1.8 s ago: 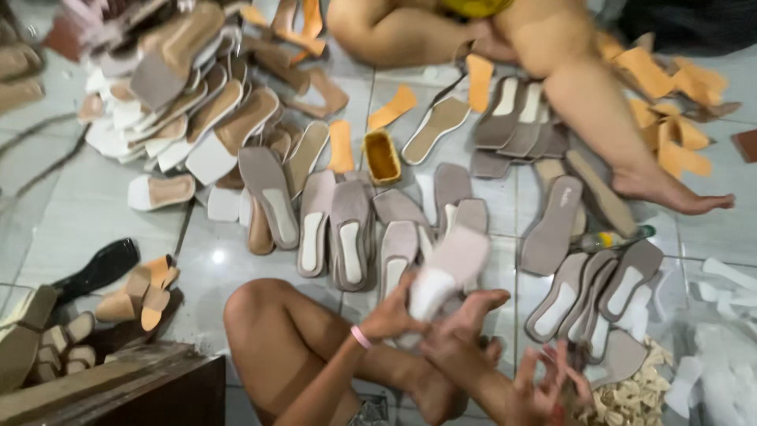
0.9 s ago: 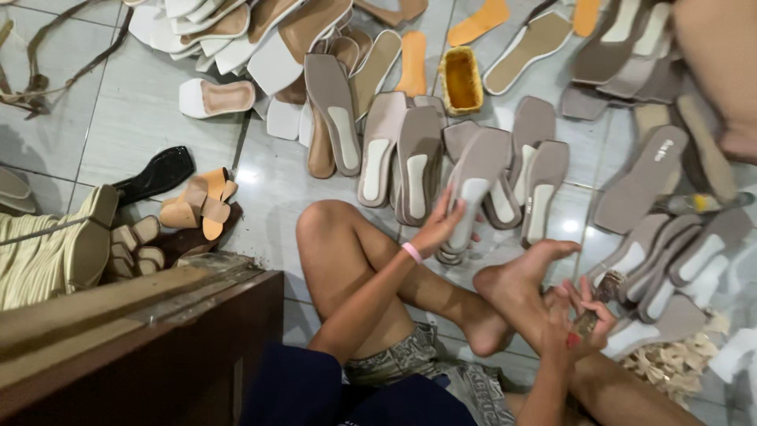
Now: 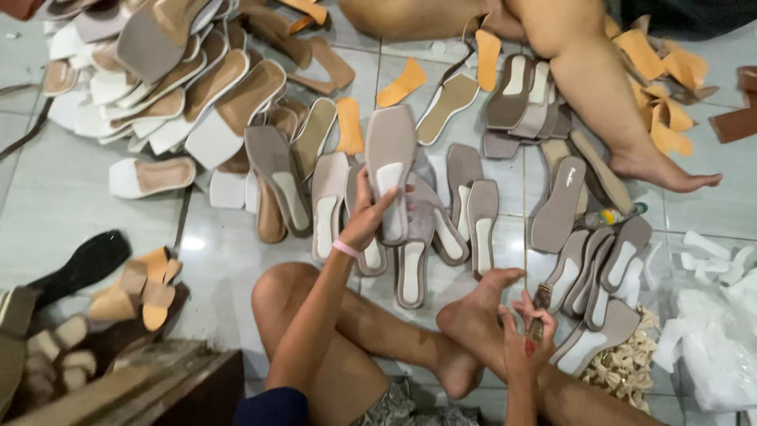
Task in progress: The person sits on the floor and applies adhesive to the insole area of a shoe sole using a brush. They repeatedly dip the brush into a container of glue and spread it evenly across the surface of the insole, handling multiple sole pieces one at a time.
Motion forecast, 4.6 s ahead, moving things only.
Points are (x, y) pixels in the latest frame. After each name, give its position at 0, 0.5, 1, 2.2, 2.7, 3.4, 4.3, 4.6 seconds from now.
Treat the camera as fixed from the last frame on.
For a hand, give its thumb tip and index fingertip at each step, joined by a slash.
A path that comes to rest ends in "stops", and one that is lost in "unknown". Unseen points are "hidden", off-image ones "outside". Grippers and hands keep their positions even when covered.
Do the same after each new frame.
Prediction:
grey sole with white insert: (390, 173) (384, 174) (365, 166) (347, 166) (342, 166) (342, 165) (348, 164) (347, 162)
glue brush with red tip: (536, 322) (521, 300) (501, 264) (434, 130) (422, 132) (422, 135) (457, 116) (496, 107)
left hand: (393, 194)/(381, 171) (391, 186)/(381, 168) (375, 179)/(362, 159) (347, 175)/(339, 161) (343, 176)/(333, 159) (343, 175)/(334, 160) (321, 170)/(344, 159) (320, 170)/(337, 154)
right hand: (506, 309)/(530, 312) (500, 296)/(516, 294) (475, 256)/(496, 258) (428, 133)/(426, 132) (416, 134)/(415, 129) (416, 138)/(417, 134) (448, 117)/(448, 113) (497, 112)/(498, 104)

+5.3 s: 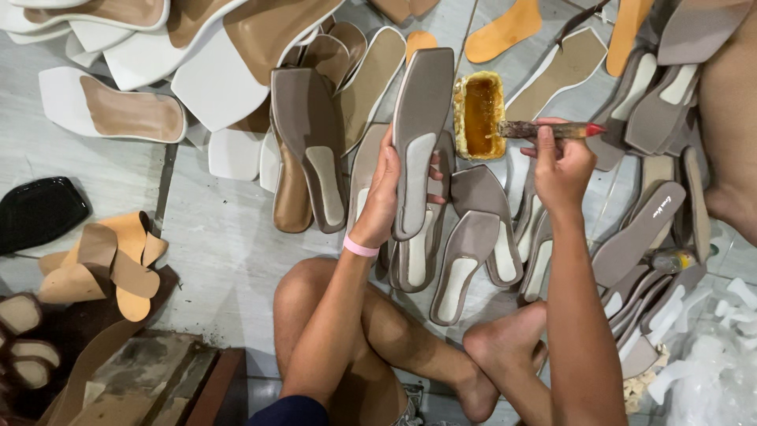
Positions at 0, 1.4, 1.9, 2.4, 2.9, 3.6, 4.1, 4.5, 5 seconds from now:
grey sole with white insert: (420, 140) (421, 141) (423, 141) (418, 140) (420, 137) (444, 147) (453, 167) (456, 172) (437, 159)
glue brush with red tip: (550, 130) (563, 134) (674, 138) (645, 166) (483, 217) (498, 191) (501, 187) (533, 183) (492, 222)
left hand: (388, 148)/(405, 116) (389, 151)/(405, 117) (389, 151)/(404, 117) (386, 150)/(404, 118) (383, 159)/(405, 121) (402, 168)/(425, 132) (408, 165)/(446, 155) (413, 169)/(447, 152) (389, 161)/(427, 142)
right hand: (546, 126)/(541, 120) (557, 130)/(550, 125) (678, 144)/(660, 132) (666, 175)/(644, 159) (466, 216)/(472, 202) (482, 188)/(486, 175) (485, 187)/(483, 173) (516, 178)/(512, 174) (480, 222)/(478, 206)

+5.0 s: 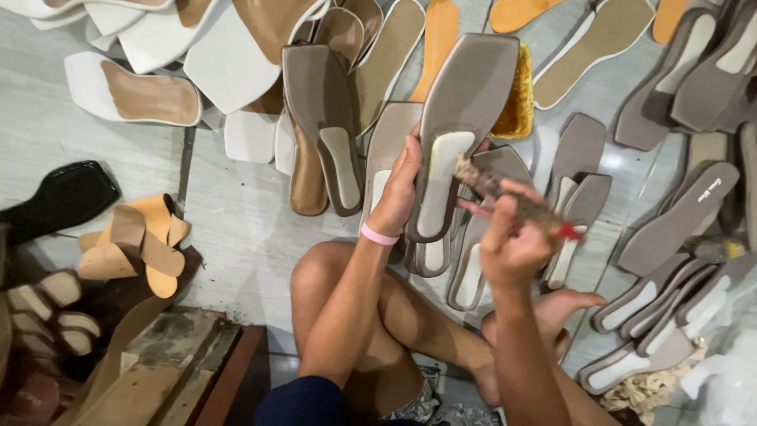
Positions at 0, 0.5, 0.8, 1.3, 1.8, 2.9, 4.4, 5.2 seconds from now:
grey sole with white insert: (459, 133) (452, 131) (450, 128) (433, 123) (428, 124) (434, 122) (421, 122) (421, 119)
glue brush with red tip: (517, 200) (526, 222) (501, 171) (467, 230) (508, 254) (581, 107) (466, 260) (465, 269)
left hand: (408, 135)/(449, 115) (409, 133)/(453, 116) (411, 136)/(441, 114) (399, 134)/(435, 111) (382, 131)/(441, 118) (392, 125)/(447, 118) (378, 125)/(437, 115) (375, 128)/(440, 115)
right hand: (504, 200)/(503, 183) (513, 216)/(509, 202) (486, 166)/(488, 153) (452, 221)/(453, 211) (502, 249)/(494, 240) (563, 106)/(564, 99) (450, 254)/(458, 239) (456, 267)/(461, 251)

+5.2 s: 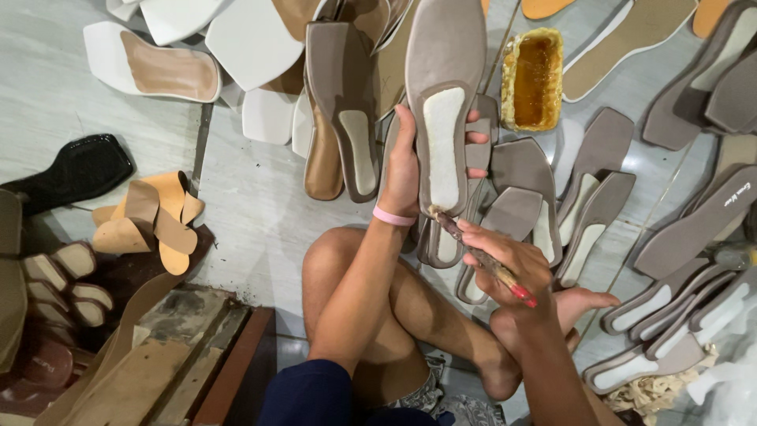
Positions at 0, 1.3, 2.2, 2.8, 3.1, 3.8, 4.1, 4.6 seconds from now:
grey sole with white insert: (444, 101) (466, 109) (487, 114) (489, 117) (477, 113) (496, 125) (489, 121) (487, 118)
glue brush with red tip: (480, 256) (518, 228) (507, 191) (587, 157) (501, 199) (538, 175) (510, 192) (489, 249)
left hand: (395, 107)/(463, 97) (412, 116)/(480, 110) (436, 120)/(490, 120) (436, 117)/(498, 118) (426, 116)/(487, 116) (445, 121)/(497, 124) (445, 118)/(493, 126) (440, 117)/(499, 119)
right hand: (471, 254)/(478, 237) (499, 218)/(506, 209) (492, 184)/(495, 166) (556, 145)/(561, 136) (497, 185)/(496, 170) (514, 175)/(508, 162) (511, 178)/(501, 164) (496, 248)/(478, 233)

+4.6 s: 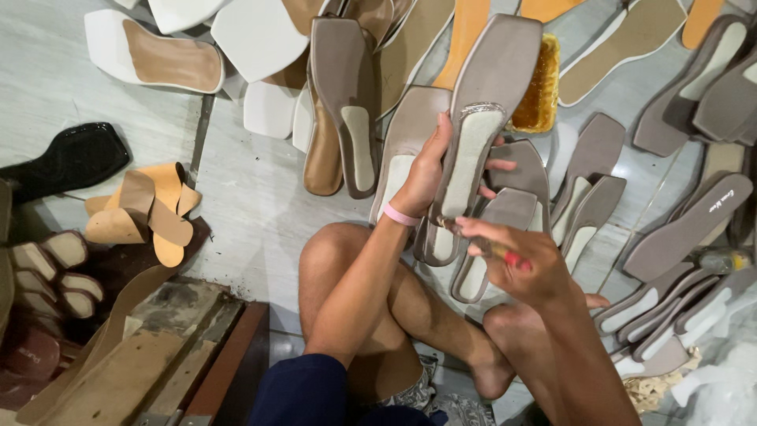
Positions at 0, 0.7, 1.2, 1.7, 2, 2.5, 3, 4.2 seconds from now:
grey sole with white insert: (484, 116) (477, 116) (474, 113) (482, 115) (501, 117) (502, 127) (497, 130) (474, 117)
glue brush with red tip: (483, 243) (478, 267) (514, 257) (492, 238) (525, 202) (605, 157) (571, 160) (474, 266)
left hand: (438, 113)/(495, 118) (431, 114)/(491, 119) (429, 114)/(491, 116) (441, 128)/(480, 110) (455, 135)/(492, 120) (451, 129)/(503, 130) (444, 126)/(505, 134) (428, 119)/(490, 121)
right hand: (490, 243)/(473, 227) (465, 256)/(465, 242) (501, 287)/(498, 266) (472, 232)/(482, 224) (500, 189)/(509, 179) (582, 149)/(582, 133) (552, 152)/(554, 140) (469, 258)/(469, 251)

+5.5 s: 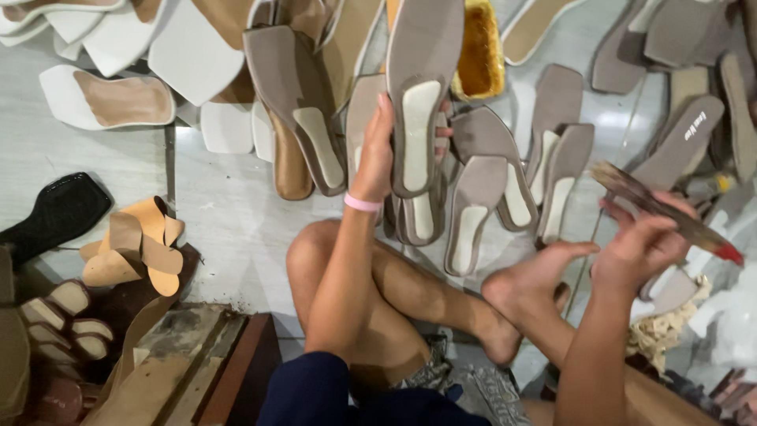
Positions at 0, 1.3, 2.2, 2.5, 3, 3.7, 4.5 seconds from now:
grey sole with white insert: (420, 90) (474, 250) (455, 239) (394, 193) (350, 140) (348, 128) (368, 149)
glue brush with red tip: (665, 211) (604, 275) (596, 270) (591, 261) (590, 266) (583, 269) (699, 260)
left hand: (378, 96)/(428, 91) (495, 266)/(455, 205) (463, 257)/(420, 208) (412, 210)/(356, 169) (370, 145)/(308, 110) (365, 146)/(310, 111) (449, 203)/(492, 190)
right hand: (662, 221)/(654, 200) (581, 262)/(608, 259) (575, 254)/(600, 250) (567, 247)/(591, 246) (565, 254)/(593, 252) (560, 255)/(586, 253) (657, 238)/(721, 246)

